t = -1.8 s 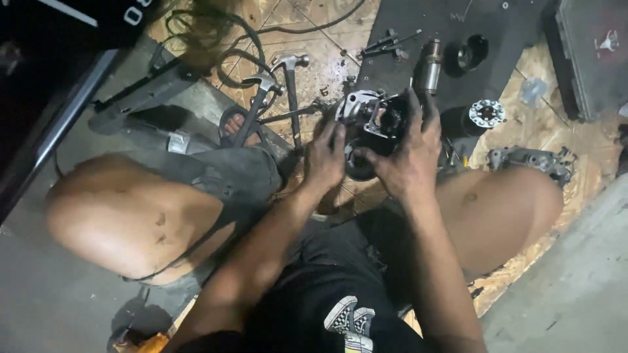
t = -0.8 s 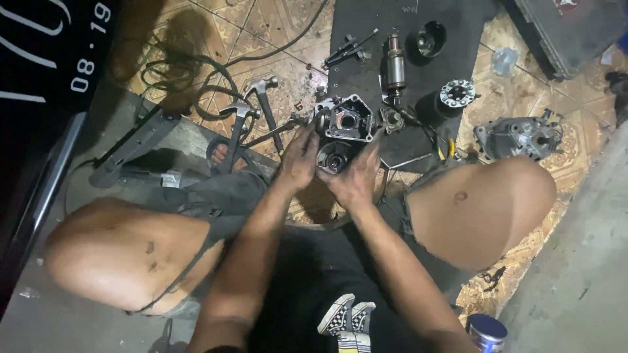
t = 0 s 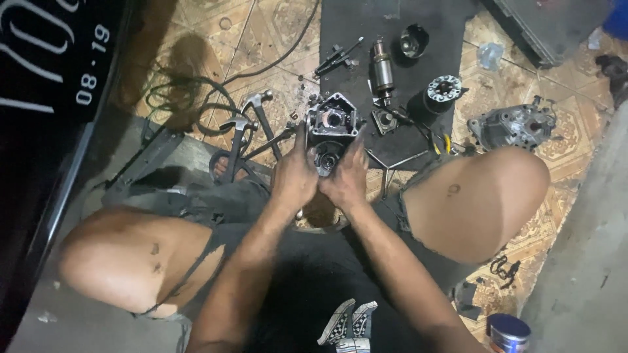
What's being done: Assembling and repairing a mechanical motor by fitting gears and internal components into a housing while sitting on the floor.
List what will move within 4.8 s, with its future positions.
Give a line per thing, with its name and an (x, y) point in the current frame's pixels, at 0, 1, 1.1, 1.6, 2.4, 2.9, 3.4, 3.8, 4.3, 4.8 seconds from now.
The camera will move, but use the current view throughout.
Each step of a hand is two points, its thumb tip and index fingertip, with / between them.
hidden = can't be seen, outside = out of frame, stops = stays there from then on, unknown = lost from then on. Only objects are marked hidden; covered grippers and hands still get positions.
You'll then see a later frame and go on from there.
metal starter motor housing: (332, 129) (320, 128) (320, 130) (332, 119) (341, 111) (338, 117) (341, 132) (341, 135) (335, 146) (333, 147)
steel combination wrench: hidden hidden hidden (295, 142) hidden hidden (298, 149) (294, 154) (310, 145) (303, 145)
left hand: (310, 155)/(302, 128) (302, 180)/(287, 151) (284, 184)/(279, 175) (292, 155)/(296, 138) (307, 109)/(313, 109) (294, 109)/(302, 111) (321, 137)/(316, 123) (319, 129)/(314, 120) (313, 136)/(315, 126) (309, 131)/(313, 132)
right hand: (311, 176)/(358, 130) (290, 161)/(342, 132) (293, 165)/(342, 132) (307, 161)/(360, 122) (314, 152)/(359, 113) (317, 160)/(366, 117) (323, 156)/(362, 129) (337, 155)/(389, 128) (337, 137)/(334, 107) (334, 138)/(328, 113)

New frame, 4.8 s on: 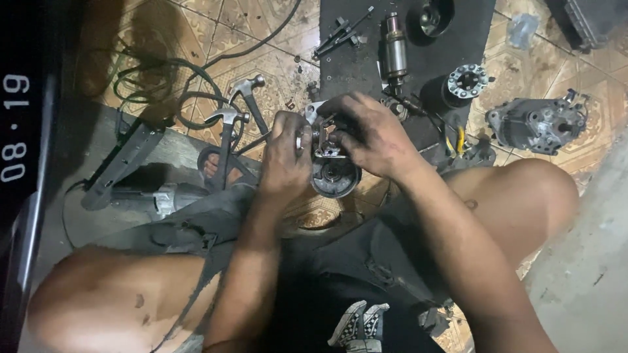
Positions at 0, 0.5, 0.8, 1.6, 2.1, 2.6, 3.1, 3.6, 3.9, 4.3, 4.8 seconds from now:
steel combination wrench: (298, 145) (293, 143) (291, 144) (290, 142) (300, 153) (301, 153) (280, 146) (285, 136) (292, 145) (302, 158) (304, 154)
left hand: (306, 129)/(310, 129) (305, 130)/(309, 132) (303, 132)/(309, 132) (307, 136)/(309, 135) (312, 155)/(310, 123) (310, 147)/(313, 125) (300, 129)/(295, 115) (304, 142)/(295, 117) (306, 149)/(300, 119) (299, 168)/(296, 125) (303, 169)/(297, 133)
right hand: (335, 139)/(330, 110) (327, 137)/(329, 97) (326, 137)/(327, 102) (325, 134)/(322, 104) (326, 135)/(324, 97) (326, 137)/(320, 91) (327, 133)/(323, 91) (329, 139)/(326, 100) (325, 135)/(324, 99) (325, 133)/(324, 93) (328, 133)/(328, 94)

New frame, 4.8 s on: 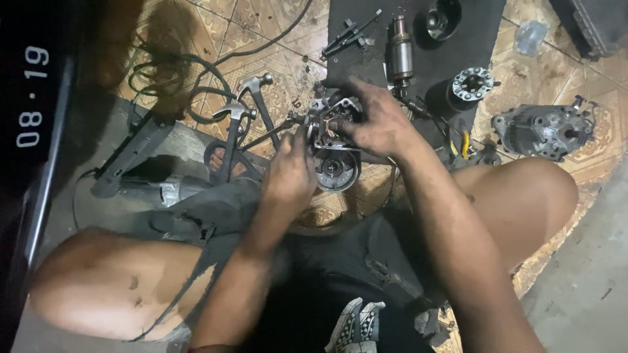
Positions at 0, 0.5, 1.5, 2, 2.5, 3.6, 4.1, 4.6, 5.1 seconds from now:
metal starter motor housing: (337, 138) (335, 132) (340, 143) (338, 144) (338, 138) (347, 150) stops
steel combination wrench: (307, 147) (271, 136) (303, 140) (301, 139) (300, 130) (311, 144) stops
left hand: (306, 162)/(301, 126) (276, 131)/(259, 84) (310, 116)/(312, 122) (307, 121)/(314, 122) (310, 127)/(312, 124) (316, 136)/(319, 122) (316, 127)/(316, 129) (316, 133)/(318, 126) (318, 134)/(305, 117)
right hand: (331, 125)/(331, 87) (330, 124)/(332, 80) (335, 125)/(339, 86) (333, 127)/(337, 90) (329, 126)/(334, 95) (344, 135)/(345, 96) (342, 138)/(344, 98) (346, 137)/(347, 98) (358, 136)/(348, 101)

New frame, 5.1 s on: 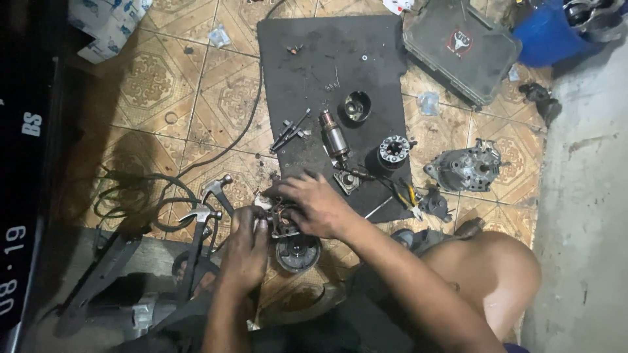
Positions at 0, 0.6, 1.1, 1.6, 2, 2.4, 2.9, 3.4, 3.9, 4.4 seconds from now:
metal starter motor housing: (292, 229) (290, 242) (285, 242) (287, 238) stops
steel combination wrench: (257, 233) (255, 243) (250, 245) (252, 239) (248, 235) (253, 240) stops
left hand: (262, 224)/(249, 213) (257, 222)/(266, 229) (252, 232)/(258, 229) (253, 231)/(249, 223) (254, 224)/(259, 223) (255, 224)/(257, 220) (254, 225)/(260, 222) (257, 231)/(253, 216) (254, 218)/(257, 216) (255, 224)/(260, 227)
right hand: (297, 215)/(279, 190) (296, 226)/(277, 196) (286, 229)/(271, 195) (289, 227)/(272, 196) (292, 224)/(271, 193) (292, 226)/(272, 195) (294, 222)/(268, 200) (286, 223)/(269, 195) (286, 220)/(267, 194) (280, 220)/(268, 194)

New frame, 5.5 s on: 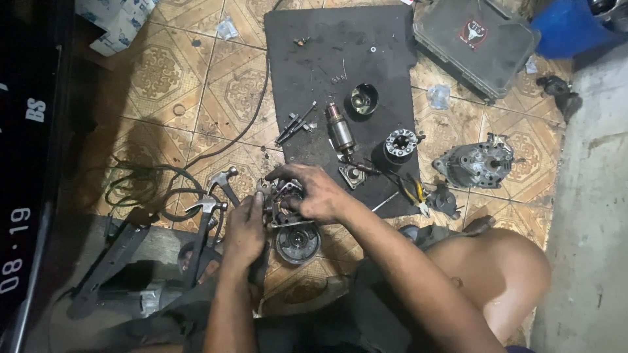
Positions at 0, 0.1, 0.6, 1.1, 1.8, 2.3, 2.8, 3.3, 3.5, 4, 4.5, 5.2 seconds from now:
metal starter motor housing: (291, 219) (293, 219) (296, 217) (293, 218) (293, 219) (293, 219) (292, 219) (296, 197) stops
steel combination wrench: (260, 230) (260, 230) (262, 226) (260, 229) (260, 230) (260, 233) (262, 234) (242, 222) (341, 233) hidden hidden (345, 250)
small metal terminal piece: hidden hidden hidden hidden hidden hidden hidden hidden (322, 190) (322, 190) (316, 189) (306, 188)
left hand: (261, 198)/(272, 219) (258, 197)/(269, 211) (262, 195)/(272, 210) (261, 198)/(268, 219) (255, 198)/(267, 219) (255, 200)/(265, 207) (259, 199)/(271, 208) (242, 204)/(261, 217) (348, 229)/(350, 240) (344, 187)/(337, 196) (318, 165)/(317, 172) (345, 262)/(350, 244)
right hand: (287, 203)/(271, 178) (289, 202)/(271, 178) (287, 201)/(276, 175) (285, 204)/(272, 178) (287, 201)/(272, 177) (286, 203)/(272, 179) (285, 201)/(271, 177) (304, 186)/(302, 152) (419, 129)/(438, 92) (491, 147)/(509, 128) (471, 144)/(494, 122) (344, 187)/(335, 165)

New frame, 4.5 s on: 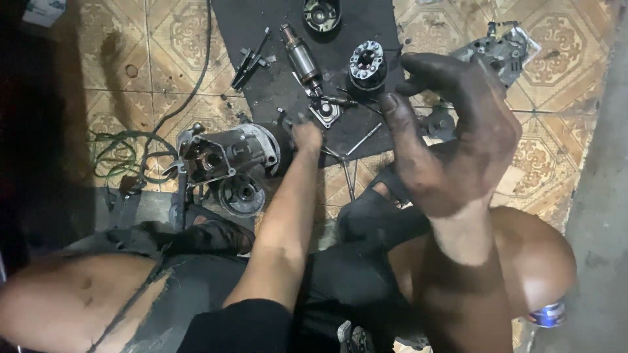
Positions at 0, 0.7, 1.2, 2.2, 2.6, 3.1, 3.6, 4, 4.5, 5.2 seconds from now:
metal starter motor housing: (228, 167) (228, 167) (228, 182) (199, 174) stops
steel combination wrench: hidden (302, 224) (210, 197) (190, 194) (185, 196) (182, 201) (183, 203) (192, 205) (190, 203) (182, 203)
small metal terminal piece: (292, 148) (281, 148) hidden hidden hidden hidden hidden hidden hidden (301, 122)
left hand: (302, 116)/(306, 123) (302, 237)/(307, 216) (193, 187)/(203, 185) (186, 184)/(200, 187) (180, 184)/(193, 183) (178, 188)/(193, 187) (179, 189)/(196, 186) (204, 188)/(204, 190) (202, 188)/(200, 177) (193, 188)/(192, 178)
right hand: (390, 97)/(411, 59) (258, 168)/(241, 144) (227, 179)/(208, 147) (206, 170)/(199, 149) (207, 177)/(203, 154) (202, 183)/(206, 159) (197, 184)/(199, 161) (200, 182)/(199, 156) (201, 183)/(195, 161) (217, 146)/(208, 120)

